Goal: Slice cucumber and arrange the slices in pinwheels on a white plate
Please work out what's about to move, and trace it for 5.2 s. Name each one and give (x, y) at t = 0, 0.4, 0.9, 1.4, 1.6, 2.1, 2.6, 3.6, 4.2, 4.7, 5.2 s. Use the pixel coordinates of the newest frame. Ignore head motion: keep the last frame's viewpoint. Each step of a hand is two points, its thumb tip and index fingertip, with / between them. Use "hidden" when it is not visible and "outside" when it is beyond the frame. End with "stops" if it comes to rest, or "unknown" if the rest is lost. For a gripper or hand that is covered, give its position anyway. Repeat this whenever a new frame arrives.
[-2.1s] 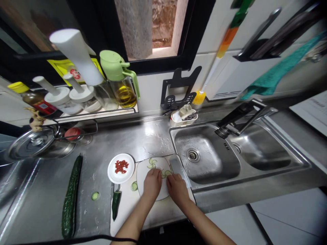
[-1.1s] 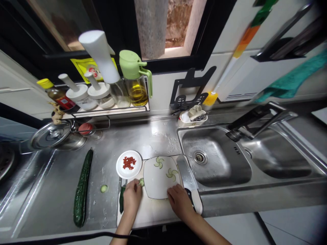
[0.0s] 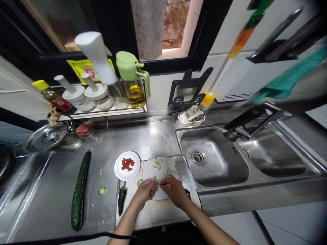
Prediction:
thin cucumber slice: (158, 184) (160, 186) (161, 188) (161, 189) stops
thin cucumber slice: hidden hidden hidden hidden hidden hidden hidden (140, 183) (151, 185) (157, 186) (159, 188)
left hand: (155, 178)/(158, 184) (159, 182)/(158, 180) (158, 184)/(161, 185) (157, 185)/(160, 185) (157, 184)/(160, 187) (157, 184)/(160, 187) (158, 183)/(160, 187) (138, 186)/(140, 184) (147, 188)/(147, 189) (155, 181)/(157, 187) (157, 190)/(158, 184)
right hand: (163, 185)/(161, 186) (166, 188)/(164, 186) (167, 190)/(164, 192) (166, 191)/(164, 193) (166, 194)/(162, 195) (167, 198)/(162, 198) (166, 198)/(162, 198) (167, 197)/(164, 197) (161, 190)/(156, 185) (162, 187)/(160, 189) (164, 187)/(161, 188)

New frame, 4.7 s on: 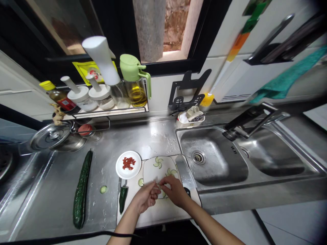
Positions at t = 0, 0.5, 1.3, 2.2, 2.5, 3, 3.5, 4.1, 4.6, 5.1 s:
thin cucumber slice: (158, 184) (159, 186) (160, 190) (161, 190) (161, 191) (159, 192) stops
thin cucumber slice: hidden hidden hidden hidden hidden (141, 182) (142, 183) (146, 184) (153, 187) (153, 188)
left hand: (156, 179)/(158, 185) (157, 188)/(158, 183) (157, 192)/(159, 192) (157, 192)/(159, 190) (157, 191)/(160, 192) (139, 185)/(137, 183) (139, 184)/(139, 186) (144, 186)/(142, 187) (151, 187)/(149, 187) (152, 184)/(152, 181)
right hand: (162, 185)/(160, 187) (164, 185)/(162, 186) (166, 185)/(163, 187) (165, 186)/(164, 187) (166, 186)/(164, 187) (168, 189)/(165, 190) (168, 190)/(166, 191) (159, 186)/(155, 182) (156, 185)/(155, 185) (159, 187)/(156, 188)

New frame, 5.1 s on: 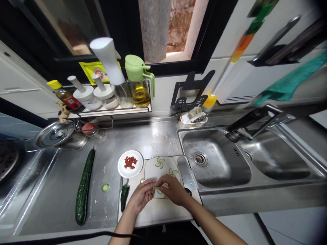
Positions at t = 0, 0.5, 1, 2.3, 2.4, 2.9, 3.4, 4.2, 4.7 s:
thin cucumber slice: (154, 187) (152, 179) (149, 176) stops
thin cucumber slice: (143, 180) (143, 180) (143, 180) (143, 180) (143, 180) (144, 180) (148, 184) (152, 183) (151, 181)
left hand: (154, 184)/(154, 181) (150, 180)/(149, 180) (146, 177)/(146, 177) (140, 183)/(138, 179) (141, 183)/(140, 180) (141, 182)/(143, 183) (147, 184)/(146, 185) (151, 179)/(150, 182) (151, 178)/(149, 177)
right hand: (160, 187)/(158, 187) (159, 176)/(157, 178) (154, 173)/(153, 175) (159, 180)/(156, 181) (159, 183)/(156, 184) (159, 187)/(157, 187) (155, 185)/(151, 183) (156, 184)/(153, 186) (156, 185)/(154, 187)

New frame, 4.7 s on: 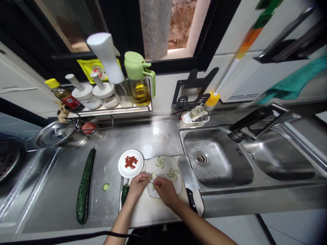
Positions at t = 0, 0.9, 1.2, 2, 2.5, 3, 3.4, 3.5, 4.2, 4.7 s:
small red chili piece: hidden hidden hidden hidden hidden hidden (131, 173) (136, 176) (147, 179) (150, 178)
left hand: (151, 178)/(150, 178) (148, 173)/(150, 176) (148, 173)/(151, 172) (148, 173)/(150, 173) (131, 169)/(133, 167) (131, 167)/(133, 168) (136, 171)/(137, 173) (140, 173)/(141, 175) (149, 177)/(151, 181) (149, 178)/(151, 179)
right hand: (157, 186)/(155, 187) (156, 179)/(154, 181) (155, 178)/(153, 181) (155, 180)/(153, 180) (159, 186)/(157, 186) (159, 187)/(157, 188) (160, 185)/(158, 186) (160, 185)/(158, 185) (157, 180)/(152, 177) (156, 179)/(152, 178)

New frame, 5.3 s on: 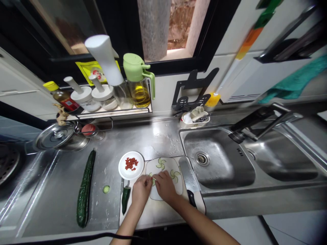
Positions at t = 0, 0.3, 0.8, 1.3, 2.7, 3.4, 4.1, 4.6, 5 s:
small red chili piece: hidden hidden (131, 170) (151, 168) (160, 164) stops
left hand: (149, 179)/(150, 182) (134, 173)/(135, 172) (132, 170)/(134, 171) (149, 168)/(151, 169) (157, 166)/(160, 164) (128, 173)/(129, 170) (132, 170)/(133, 172) (131, 168)/(131, 169) (134, 174)/(134, 175)
right hand: (157, 181)/(153, 179) (158, 182)/(154, 181) (158, 184)/(155, 183) (165, 181)/(161, 179) (167, 169)/(163, 165) (165, 176)/(161, 173) (165, 180)/(161, 178) (172, 183)/(168, 180) (173, 184)/(169, 181)

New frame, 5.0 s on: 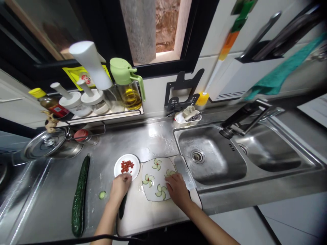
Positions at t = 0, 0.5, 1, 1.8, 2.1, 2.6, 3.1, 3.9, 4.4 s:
small red chili piece: hidden (123, 178) (163, 177) (171, 175) stops
small red chili piece: hidden hidden hidden hidden hidden hidden (127, 177) (129, 179) (156, 191)
left hand: (130, 177)/(130, 178) (126, 175)/(126, 179) (163, 177)/(165, 179) (168, 176)/(170, 177) (168, 177)/(171, 177) (154, 177)/(156, 177) (126, 178)/(127, 179) (132, 178)/(131, 181) (158, 191)/(159, 195)
right hand: (168, 183)/(165, 180) (167, 183)/(163, 180) (177, 181)/(173, 178) (174, 177)/(170, 175) (174, 177)/(170, 175) (176, 177)/(171, 174) (169, 183)/(164, 181) (169, 185)/(165, 183) (168, 191)/(164, 189)

